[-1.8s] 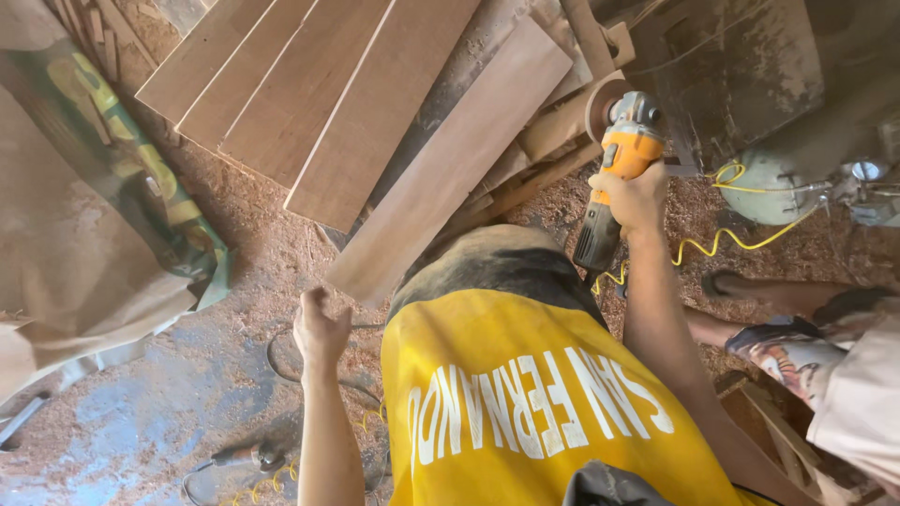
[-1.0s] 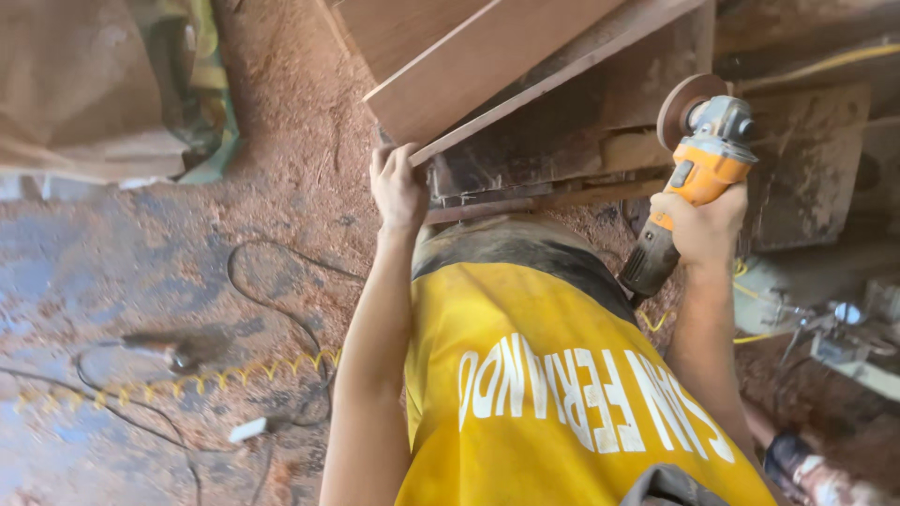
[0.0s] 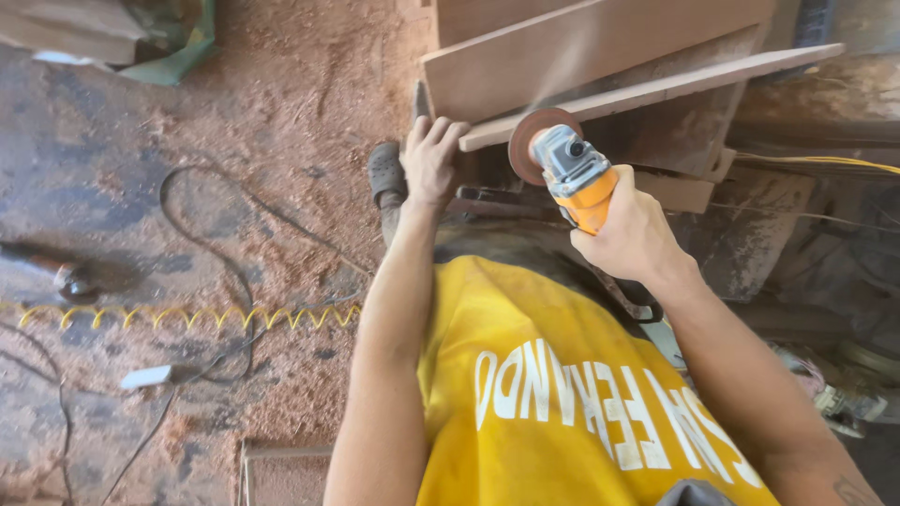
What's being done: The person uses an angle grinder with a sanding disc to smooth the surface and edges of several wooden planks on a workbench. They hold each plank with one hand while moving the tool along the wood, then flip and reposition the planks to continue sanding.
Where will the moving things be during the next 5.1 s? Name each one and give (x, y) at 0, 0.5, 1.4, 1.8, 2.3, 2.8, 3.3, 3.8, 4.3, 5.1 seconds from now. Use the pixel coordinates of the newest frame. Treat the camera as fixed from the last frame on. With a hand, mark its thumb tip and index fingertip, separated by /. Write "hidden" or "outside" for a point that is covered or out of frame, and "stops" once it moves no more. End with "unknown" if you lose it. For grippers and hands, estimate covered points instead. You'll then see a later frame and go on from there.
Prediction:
orange angle grinder: (588, 197) (730, 167) (664, 170) (550, 185) (624, 183) (857, 152) (620, 188) (577, 202) (793, 139) (744, 177)
light brown wooden plank: (650, 94) (623, 111) (634, 105) (621, 108) (629, 107) (643, 113) (664, 93) (661, 86) (612, 108) (624, 75)
left hand: (452, 148)/(464, 128) (459, 148)/(463, 135) (469, 151)/(474, 139) (453, 146)/(469, 130) (455, 146)/(471, 129) (471, 155)/(480, 136) (462, 140)/(483, 120) (480, 143)/(488, 115) (456, 134)/(471, 116) (486, 119)/(481, 110)
right hand: (574, 224)/(603, 172) (705, 188)/(753, 154) (642, 190)/(688, 155) (537, 214)/(572, 170) (615, 210)/(651, 166) (830, 148)/(876, 126) (607, 220)/(638, 164) (571, 235)/(599, 180) (765, 165)/(820, 134) (704, 188)/(760, 158)

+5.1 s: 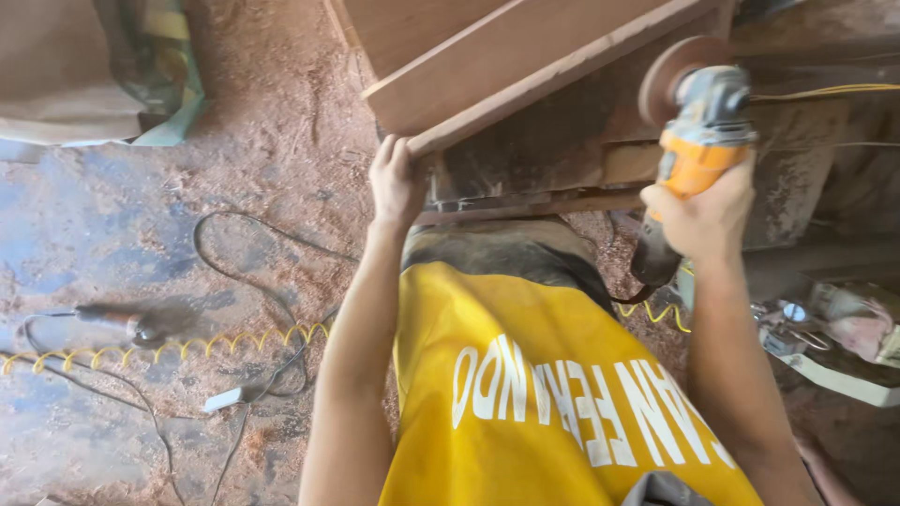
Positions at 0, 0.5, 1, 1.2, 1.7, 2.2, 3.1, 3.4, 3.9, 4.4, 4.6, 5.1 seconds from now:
orange angle grinder: (693, 166) (483, 199) (644, 137) (765, 89) (781, 139) (748, 221) (594, 199) (470, 224) (578, 183) (822, 64) (835, 69) (619, 153)
light brown wooden plank: (562, 73) (563, 71) (567, 77) (580, 81) (573, 99) (568, 132) (564, 93) (549, 86) (541, 95) (567, 86) (569, 79) (561, 80)
left hand: (426, 155)/(417, 150) (422, 153)/(415, 149) (428, 156)/(413, 161) (429, 163)/(424, 159) (427, 229)/(420, 218) (395, 224)/(416, 188) (401, 187)/(403, 169) (401, 186)/(395, 165) (394, 187)/(394, 165) (401, 181)/(394, 165) (390, 180)/(390, 164) (402, 174)/(393, 170)
right hand: (653, 184)/(708, 142) (478, 226)/(496, 171) (619, 166)/(668, 115) (728, 106)/(780, 69) (753, 138)/(788, 114) (727, 213)/(757, 196) (567, 230)/(601, 177) (475, 261)/(482, 201) (569, 221)/(600, 155) (786, 75)/(839, 37) (791, 78)/(839, 30) (596, 185)/(637, 127)

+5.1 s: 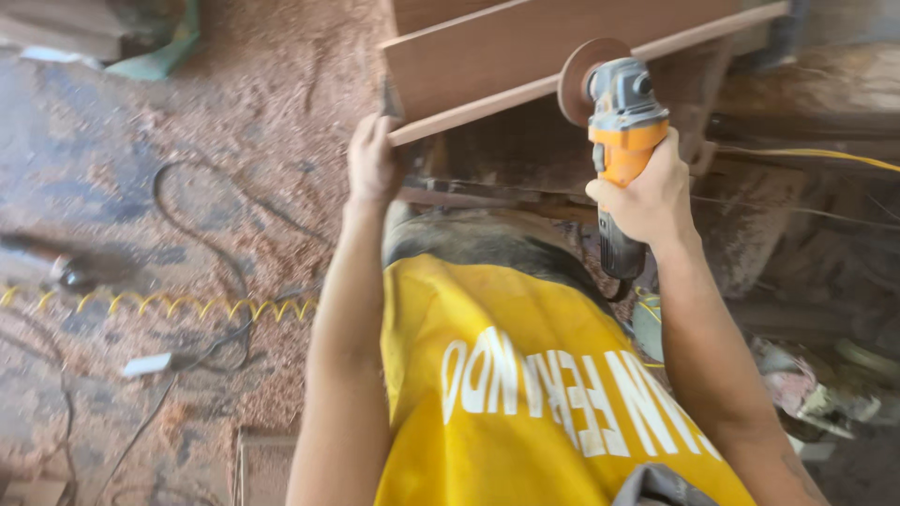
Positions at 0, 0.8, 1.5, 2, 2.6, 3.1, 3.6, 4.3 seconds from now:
orange angle grinder: (624, 155) (667, 154) (794, 138) (525, 182) (491, 197) (596, 181) (819, 127) (560, 163)
light brown wooden plank: (584, 76) (581, 81) (588, 100) (596, 65) (578, 74) (579, 86) (585, 102) (574, 65)
left hand: (408, 134)/(402, 128) (415, 145)/(410, 127) (402, 148)/(409, 139) (413, 136)/(410, 126) (410, 143)/(416, 117) (400, 142)/(410, 119) (405, 143)/(411, 118) (432, 121)/(424, 104)
right hand: (597, 181)/(644, 134) (639, 179)/(690, 137) (762, 130)/(821, 107) (505, 210)/(539, 155) (485, 235)/(509, 173) (580, 211)/(622, 162) (792, 122)/(823, 102) (535, 186)/(576, 141)

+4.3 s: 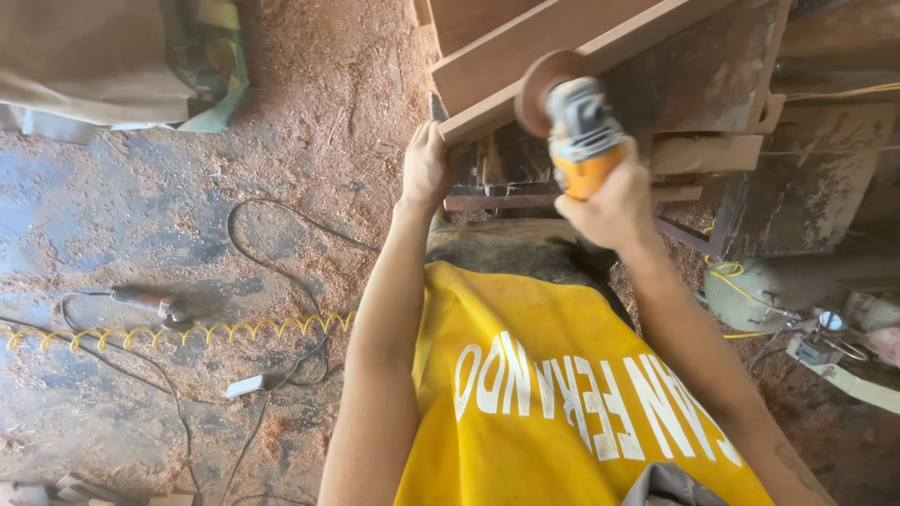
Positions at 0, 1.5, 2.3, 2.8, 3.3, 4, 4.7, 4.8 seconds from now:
orange angle grinder: (586, 163) (797, 129) (700, 215) (685, 221) (631, 265) (634, 275) (659, 264) (670, 265)
light brown wooden plank: (591, 59) (725, 70) (793, 60) outside hidden hidden hidden hidden
brown wooden plank: (541, 39) (541, 39) (541, 39) (541, 39) (541, 39) (541, 39) outside outside
left hand: (461, 143)/(451, 131) (436, 159)/(433, 155) (462, 133)/(472, 87) (501, 100)/(506, 50) outside outside (499, 44)/outside (499, 34)/outside
right hand: (565, 190)/(599, 139) (785, 110)/(798, 101) (680, 203)/(706, 191) (679, 213)/(688, 208) (629, 254)/(647, 250) (632, 263)/(652, 251) (643, 257)/(667, 241) (650, 258)/(676, 243)

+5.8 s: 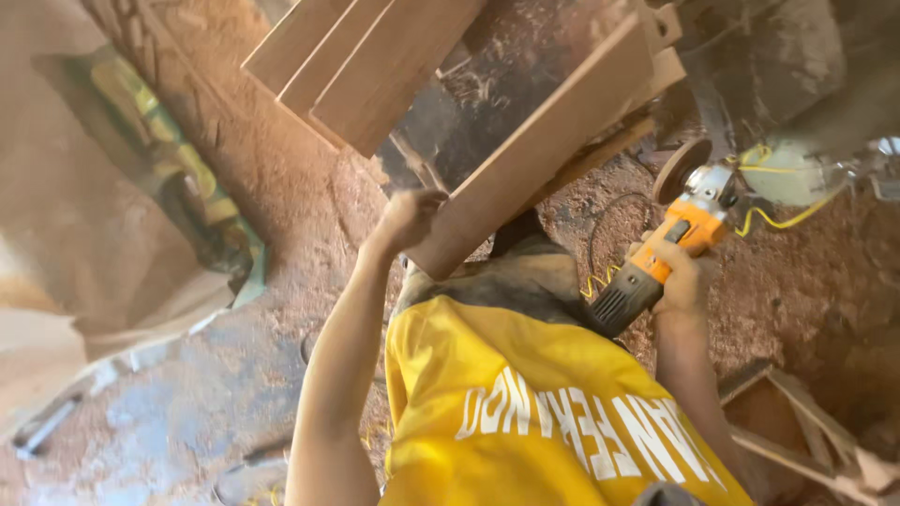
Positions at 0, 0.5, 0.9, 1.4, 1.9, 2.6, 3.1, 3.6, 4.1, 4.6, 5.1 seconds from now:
orange angle grinder: (672, 242) (697, 152) (649, 92) (617, 110) (625, 148) (635, 148) (541, 146) (565, 119) (645, 64) (530, 126) (623, 77)
brown wooden plank: (534, 148) (499, 202) (499, 202) (499, 202) (485, 187) (487, 188) (486, 154) (492, 145) (501, 125) (488, 100) (488, 90)
left hand: (427, 214)/(447, 199) (587, 235)/(567, 196) (651, 194)/(607, 172) (632, 230)/(600, 182) (454, 245)/(423, 183) (454, 246)/(425, 194) (456, 224)/(416, 174) (452, 226)/(423, 176) (444, 218)/(417, 172) (436, 198)/(402, 159) (434, 192)/(397, 154)
right hand: (658, 251)/(668, 226) (690, 149)/(682, 127) (657, 92)/(640, 78) (601, 136)/(650, 54) (601, 165)/(651, 96) (609, 165)/(666, 96) (537, 172)/(548, 105) (558, 146)/(577, 80) (627, 82)/(682, 20) (531, 150)/(550, 78) (607, 65)/(620, 64)

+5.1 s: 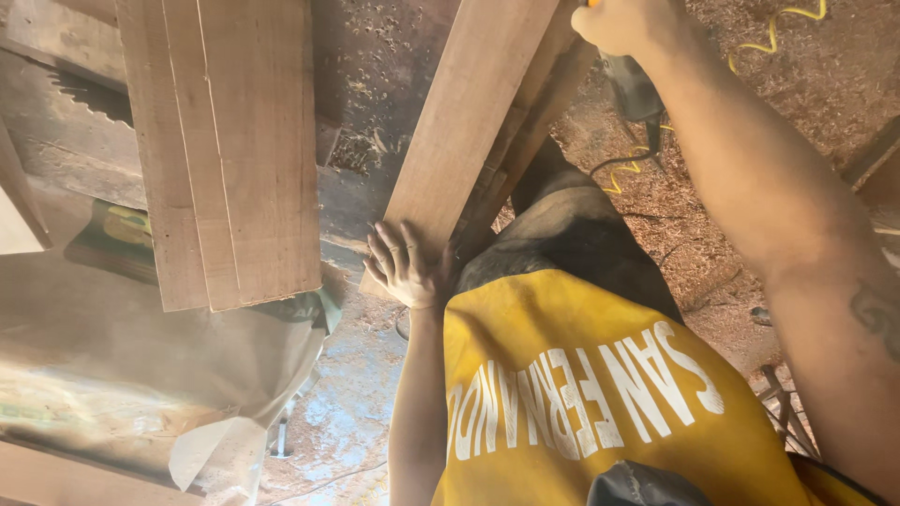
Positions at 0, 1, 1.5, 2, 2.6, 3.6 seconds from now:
orange angle grinder: (612, 28) (497, 101) (530, 45) (540, 40) (484, 182) (517, 66)
brown wooden plank: (464, 112) (453, 133) (451, 135) (458, 135) (466, 136) (442, 110)
left hand: (450, 238)/(402, 218) (449, 241)/(400, 224) (450, 242)/(407, 222) (451, 245)/(411, 220) (423, 246)/(378, 234) (454, 209)/(399, 172)
right hand: (587, 26)/(602, 13) (506, 137)/(496, 56) (533, 79)/(539, 3) (538, 70)/(530, 25) (496, 207)/(475, 140) (519, 100)/(528, 11)

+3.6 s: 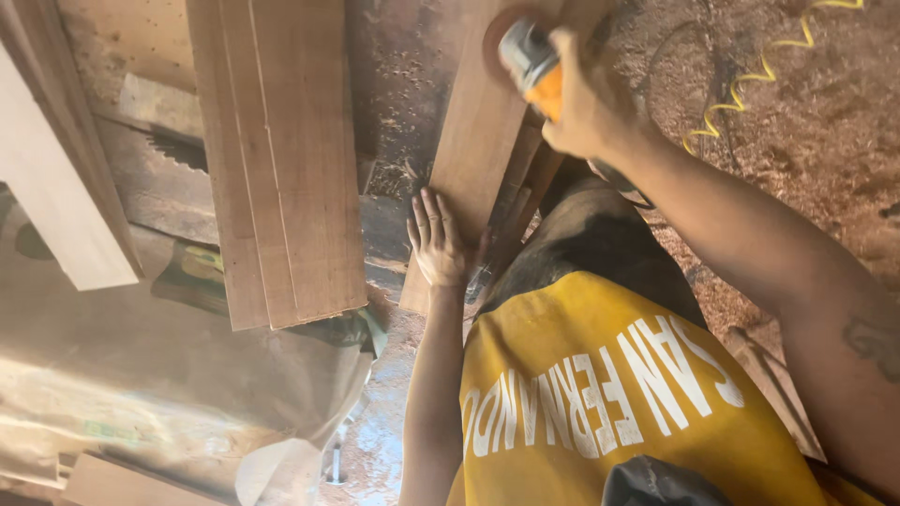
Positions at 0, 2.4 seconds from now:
orange angle grinder: (548, 90) (531, 26)
brown wooden plank: (475, 134) (456, 125)
right hand: (551, 121)/(559, 38) (528, 56)/outside

